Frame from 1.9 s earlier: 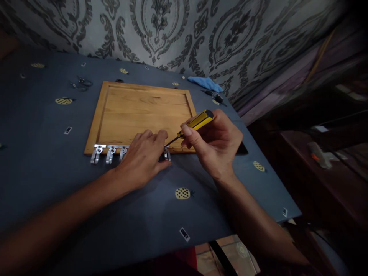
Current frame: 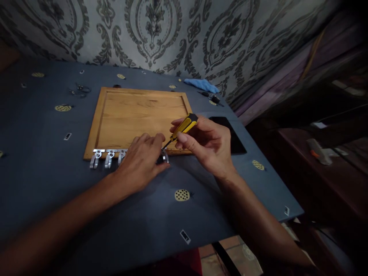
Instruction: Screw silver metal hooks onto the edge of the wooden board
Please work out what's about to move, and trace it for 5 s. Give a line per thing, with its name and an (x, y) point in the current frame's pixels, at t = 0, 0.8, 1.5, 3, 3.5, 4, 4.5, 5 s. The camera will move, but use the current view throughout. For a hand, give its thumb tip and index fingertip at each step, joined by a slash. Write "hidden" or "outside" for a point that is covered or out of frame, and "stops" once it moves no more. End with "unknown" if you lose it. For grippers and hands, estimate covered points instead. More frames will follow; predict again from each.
right hand: (170, 137)/(175, 133) (174, 131)/(190, 136) (171, 133)/(171, 128) (170, 134)/(174, 130) (174, 132)/(186, 135) (170, 132)/(183, 137) (171, 134)/(173, 125) (172, 133)/(183, 134)

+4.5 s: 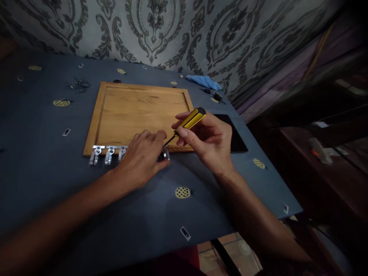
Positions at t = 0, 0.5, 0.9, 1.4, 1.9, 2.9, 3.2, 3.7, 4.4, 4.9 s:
yellow and black screwdriver: (186, 126) (191, 127) (188, 128) (184, 124) (181, 122) (187, 125) (187, 125) (187, 124) (194, 125) (188, 128)
right hand: (174, 130)/(176, 121) (174, 130)/(186, 130) (172, 133)/(181, 131) (174, 132)/(175, 126) (167, 126)/(181, 130) (173, 126)/(189, 133) (173, 127)/(183, 123) (175, 129)/(183, 125) (180, 125)/(197, 130) (173, 131)/(189, 131)

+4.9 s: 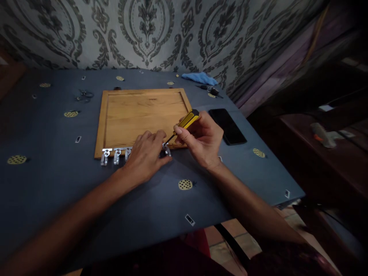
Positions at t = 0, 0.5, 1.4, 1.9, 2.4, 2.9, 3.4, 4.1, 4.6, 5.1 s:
yellow and black screwdriver: (182, 126) (180, 126) (190, 125) (182, 127) (181, 126) (178, 127) (189, 125) (181, 129) stops
right hand: (169, 131)/(184, 130) (172, 135)/(179, 131) (174, 128)/(190, 131) (168, 130)/(186, 134) (167, 132)/(184, 127) (168, 134)/(179, 130) (175, 128)/(187, 130) (169, 133)/(182, 134) (169, 133)/(172, 129) (167, 135)/(181, 135)

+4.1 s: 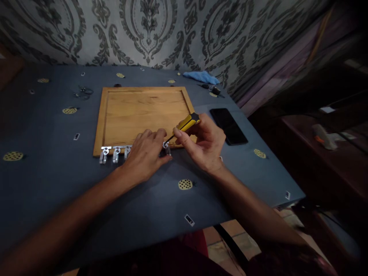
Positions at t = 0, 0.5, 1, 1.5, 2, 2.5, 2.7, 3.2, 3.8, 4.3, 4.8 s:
yellow and black screwdriver: (183, 128) (182, 126) (182, 128) (192, 126) (185, 128) (181, 125) (180, 126) (181, 127) (186, 124) (182, 125) (182, 126)
right hand: (171, 131)/(183, 133) (171, 131)/(173, 127) (168, 133)/(183, 134) (174, 128)/(188, 130) (169, 132)/(182, 134) (170, 134)/(175, 130) (169, 134)/(178, 131) (168, 134)/(178, 131) (175, 128)/(185, 129) (170, 131)/(179, 130) (168, 132)/(180, 132)

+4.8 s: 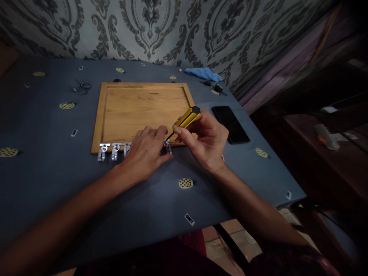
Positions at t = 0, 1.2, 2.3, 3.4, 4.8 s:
yellow and black screwdriver: (184, 123) (188, 120) (192, 124) (205, 125) (200, 128)
right hand: (169, 129)/(182, 129) (174, 124)/(186, 126) (179, 129)/(185, 128) (189, 130)/(195, 128) (186, 134)/(191, 127)

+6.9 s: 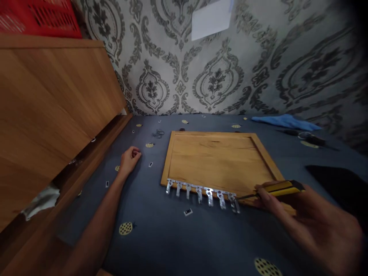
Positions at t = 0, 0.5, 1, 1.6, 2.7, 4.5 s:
yellow and black screwdriver: (270, 191) (275, 194) (279, 197) (281, 198) (218, 154) (217, 159)
left hand: (143, 152)/(140, 149) (151, 151)/(151, 149) (223, 216)/(224, 188) (237, 220)/(235, 191) (244, 222)/(232, 196) (244, 215)/(246, 183)

